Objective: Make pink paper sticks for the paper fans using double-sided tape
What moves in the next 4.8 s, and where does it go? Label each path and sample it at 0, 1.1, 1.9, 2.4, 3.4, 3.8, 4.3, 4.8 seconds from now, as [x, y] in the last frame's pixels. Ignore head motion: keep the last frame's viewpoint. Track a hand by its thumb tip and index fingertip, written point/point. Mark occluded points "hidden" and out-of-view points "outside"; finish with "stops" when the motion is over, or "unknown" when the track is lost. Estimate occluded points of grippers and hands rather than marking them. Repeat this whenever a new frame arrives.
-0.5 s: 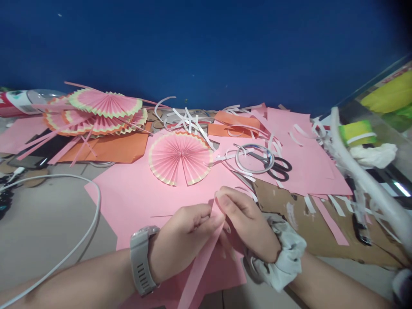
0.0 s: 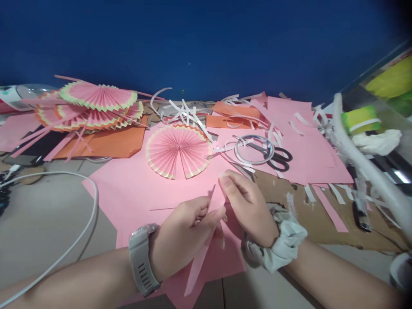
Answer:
pink paper strip: [207, 235] [202, 238] [203, 241] [203, 237] [212, 206] [213, 200] [218, 193] [225, 189]
left hand: [225, 208]/[215, 228] [219, 205]/[223, 237] [224, 214]/[223, 241] [222, 208]/[224, 233] [218, 203]/[222, 234] [223, 207]/[213, 232] [222, 200]/[221, 229] [224, 204]/[223, 226]
right hand: [221, 175]/[230, 193] [217, 188]/[221, 209] [242, 157]/[247, 181] [209, 192]/[220, 217] [218, 178]/[222, 205] [218, 174]/[234, 196] [229, 170]/[240, 197] [234, 168]/[237, 194]

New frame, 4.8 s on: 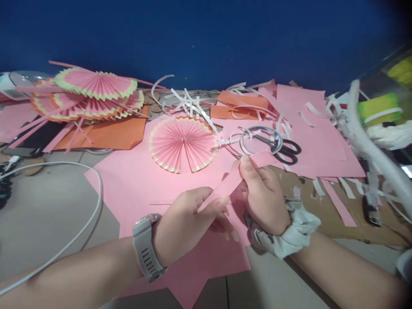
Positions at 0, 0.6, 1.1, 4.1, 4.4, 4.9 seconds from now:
pink paper strip: [230, 182] [239, 177] [240, 174] [264, 173] [242, 171] [227, 171]
left hand: [230, 197]/[228, 219] [233, 198]/[216, 213] [225, 190]/[223, 213] [216, 194]/[230, 219] [228, 196]/[233, 219] [224, 198]/[220, 221]
right hand: [242, 160]/[243, 187] [253, 157]/[241, 179] [251, 157]/[243, 179] [223, 187]/[224, 208] [233, 170]/[234, 191] [221, 190]/[208, 184]

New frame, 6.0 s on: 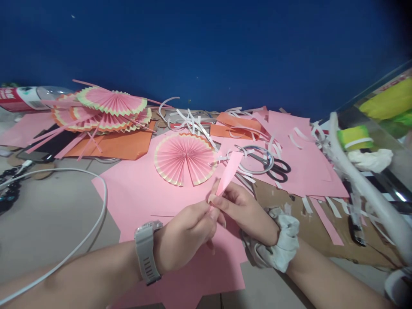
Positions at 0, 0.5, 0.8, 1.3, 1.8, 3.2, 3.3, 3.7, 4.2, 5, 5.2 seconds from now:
pink paper strip: [223, 185] [221, 188] [219, 187] [224, 184] [223, 186] [203, 231] [203, 231] [202, 232] [201, 237] [200, 236] [197, 238]
left hand: [218, 207]/[224, 227] [224, 209]/[215, 230] [218, 202]/[215, 231] [217, 201]/[221, 226] [217, 200]/[227, 226] [217, 201]/[220, 225] [217, 201]/[219, 224] [217, 200]/[221, 222] [217, 202]/[218, 225] [217, 202]/[216, 227] [218, 201]/[218, 222]
right hand: [209, 197]/[213, 201] [215, 191]/[217, 201] [213, 189]/[215, 199] [215, 187]/[218, 199] [217, 184]/[220, 196] [215, 188]/[217, 201] [215, 186]/[218, 200] [216, 187]/[219, 202] [217, 193]/[218, 211] stops

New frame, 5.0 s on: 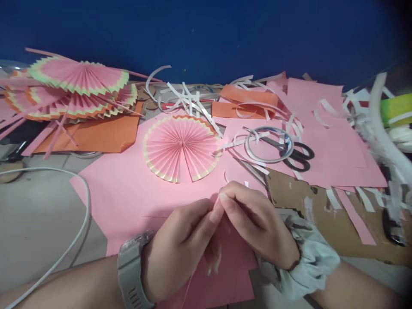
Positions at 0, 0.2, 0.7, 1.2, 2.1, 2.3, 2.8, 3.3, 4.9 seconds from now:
pink paper strip: [201, 253] [197, 257] [200, 254] [207, 245] [229, 225] [226, 216] [242, 197] [263, 183] [159, 226]
pink paper strip: [163, 214] [163, 214] [163, 214] [163, 214] [163, 214] [163, 214] [163, 214] [163, 214] [244, 200]
left hand: [222, 207]/[222, 238] [223, 206]/[224, 231] [226, 207]/[227, 237] [227, 216]/[229, 246] [232, 225]/[236, 254] [226, 219]/[237, 245] [232, 221]/[234, 255] [234, 224]/[239, 259] [235, 228]/[223, 244]
right hand: [220, 197]/[222, 216] [220, 196]/[221, 216] [220, 193]/[234, 219] [235, 180]/[246, 203] [264, 159]/[264, 183] [270, 161]/[264, 189] [234, 186]/[246, 211] [252, 174]/[252, 203] [258, 169]/[261, 198]

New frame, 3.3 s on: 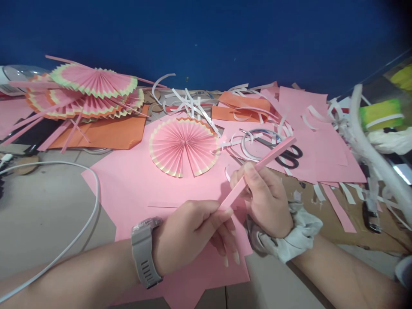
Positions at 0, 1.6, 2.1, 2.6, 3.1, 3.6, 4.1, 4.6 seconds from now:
pink paper strip: [254, 170] [170, 203] stops
pink paper strip: [173, 204] [240, 190] [243, 187] [237, 195] [230, 179] [232, 186] [212, 225] [212, 232]
left hand: [231, 207]/[235, 237] [232, 211]/[221, 226] [230, 208]/[223, 223] [223, 199]/[223, 211] [228, 200]/[231, 207] [223, 201]/[220, 219] [224, 198]/[223, 220] [217, 197]/[203, 217]
right hand: [246, 166]/[246, 191] [251, 161]/[254, 186] [228, 186]/[238, 206] [240, 171]/[247, 195] [227, 175]/[225, 189] [241, 163]/[239, 173] [221, 188]/[221, 199] [217, 190]/[225, 207]

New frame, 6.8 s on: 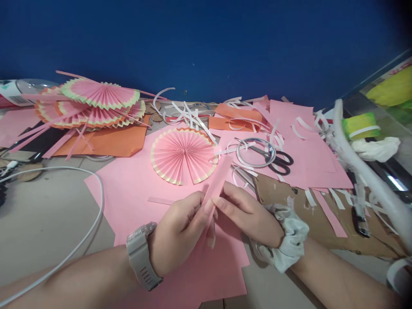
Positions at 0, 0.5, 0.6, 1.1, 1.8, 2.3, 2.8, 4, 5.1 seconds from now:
pink paper strip: [209, 206] [214, 197] [217, 198] [219, 199] [218, 197] [216, 197] [214, 203] [218, 202] [218, 197]
left hand: [212, 201]/[211, 224] [214, 203]/[210, 230] [215, 205]/[211, 229] [216, 207]/[214, 229] [216, 203]/[217, 227] [214, 204]/[217, 228] [216, 201]/[214, 228] [215, 199]/[216, 225] [221, 208]/[221, 218]
right hand: [212, 198]/[208, 205] [210, 205]/[212, 215] [212, 203]/[215, 215] [217, 193]/[216, 217] [213, 197]/[220, 216] [212, 195]/[220, 215] [221, 188]/[221, 208] [216, 192]/[218, 209] [210, 198]/[216, 214]

